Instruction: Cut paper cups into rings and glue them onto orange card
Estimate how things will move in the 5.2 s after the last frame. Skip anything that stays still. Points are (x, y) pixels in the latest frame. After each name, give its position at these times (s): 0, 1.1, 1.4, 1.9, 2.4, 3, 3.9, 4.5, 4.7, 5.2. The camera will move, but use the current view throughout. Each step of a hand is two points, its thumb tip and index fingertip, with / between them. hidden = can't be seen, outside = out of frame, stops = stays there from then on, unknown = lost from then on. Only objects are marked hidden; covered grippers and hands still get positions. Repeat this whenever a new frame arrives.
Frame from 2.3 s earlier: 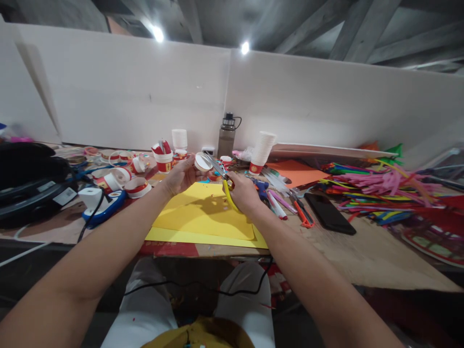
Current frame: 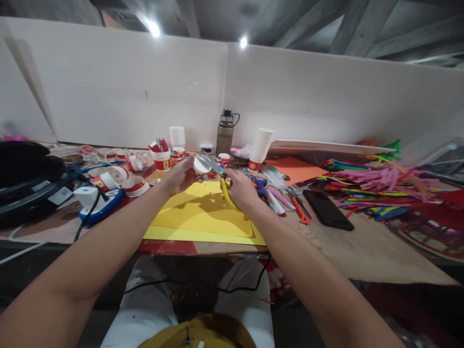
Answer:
yellow and red handled scissors: (222, 175) (221, 175) (221, 175) (222, 176) (220, 175) (225, 173) (234, 168) stops
white round paper cup base: (202, 164) (201, 165) (199, 162) (202, 167) (198, 165) (204, 168) (199, 162) (195, 161) (196, 161) (181, 180)
left hand: (193, 151)/(206, 159) (193, 151)/(207, 159) (188, 147)/(206, 158) (195, 153)/(207, 163) (190, 147)/(206, 163) (199, 159)/(208, 160) (193, 153)/(205, 158) (187, 150)/(193, 162) (191, 156)/(190, 156) (185, 173)/(187, 169)
right hand: (223, 183)/(222, 172) (222, 183)/(221, 172) (222, 183)/(221, 175) (221, 184)/(221, 171) (221, 184)/(219, 173) (223, 179)/(222, 174) (227, 171)/(234, 157) (226, 175)/(228, 165) stops

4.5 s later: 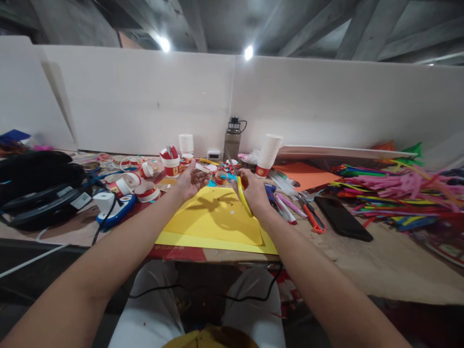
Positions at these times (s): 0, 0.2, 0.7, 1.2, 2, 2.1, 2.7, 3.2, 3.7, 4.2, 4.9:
yellow and red handled scissors: (238, 179) (237, 179) (239, 178) (239, 177) (239, 176) (242, 175) (252, 169) (255, 173) (245, 179) (247, 179) (250, 175)
white round paper cup base: (203, 168) (204, 167) (189, 186) (184, 186) stops
left hand: (196, 158)/(202, 169) (199, 163)/(199, 163) (193, 180)/(195, 176) (226, 184)/(223, 184) (235, 200)/(232, 187) (232, 196)/(227, 185) (236, 201)/(233, 202) (228, 193)/(223, 198) (223, 185)/(222, 187) (228, 181)/(228, 177) (225, 178)/(225, 178)

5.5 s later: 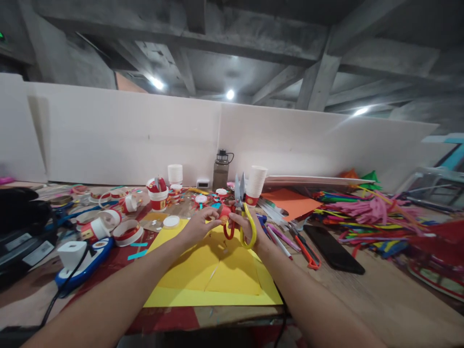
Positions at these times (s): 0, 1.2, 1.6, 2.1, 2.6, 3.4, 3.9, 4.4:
red paper cup ring: (224, 212) (227, 217) (228, 215) (227, 215) (220, 213) (219, 216) (220, 222) (223, 219)
left hand: (221, 220)/(218, 223) (220, 215)/(221, 219) (230, 228)/(227, 213) (229, 225)/(227, 219) (228, 224)/(221, 225) (221, 227)/(216, 223) (214, 227)/(218, 224) (216, 211)/(218, 208)

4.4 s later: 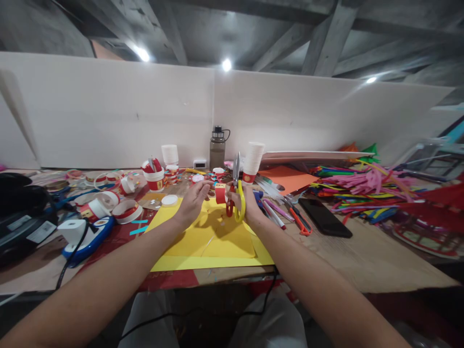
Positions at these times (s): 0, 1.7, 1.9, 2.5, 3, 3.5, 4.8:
yellow and red handled scissors: (237, 187) (215, 194) stops
red paper cup ring: (220, 194) (190, 178) stops
left hand: (212, 186)/(215, 184) (187, 177)/(184, 170) (189, 175)/(186, 170) (188, 174)/(185, 169) (184, 171)/(183, 167) (189, 170)/(188, 170) (191, 171)/(189, 173)
right hand: (222, 191)/(228, 185) (215, 202)/(215, 200) (215, 202)/(214, 200) (216, 202)/(213, 200) (215, 204)/(212, 201) (215, 202)/(215, 197) (219, 200)/(216, 196)

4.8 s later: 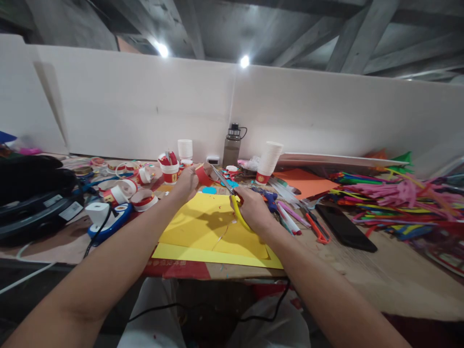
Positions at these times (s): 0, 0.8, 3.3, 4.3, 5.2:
left hand: (208, 167)/(206, 168) (218, 177)/(212, 175) (214, 177)/(211, 175) unknown

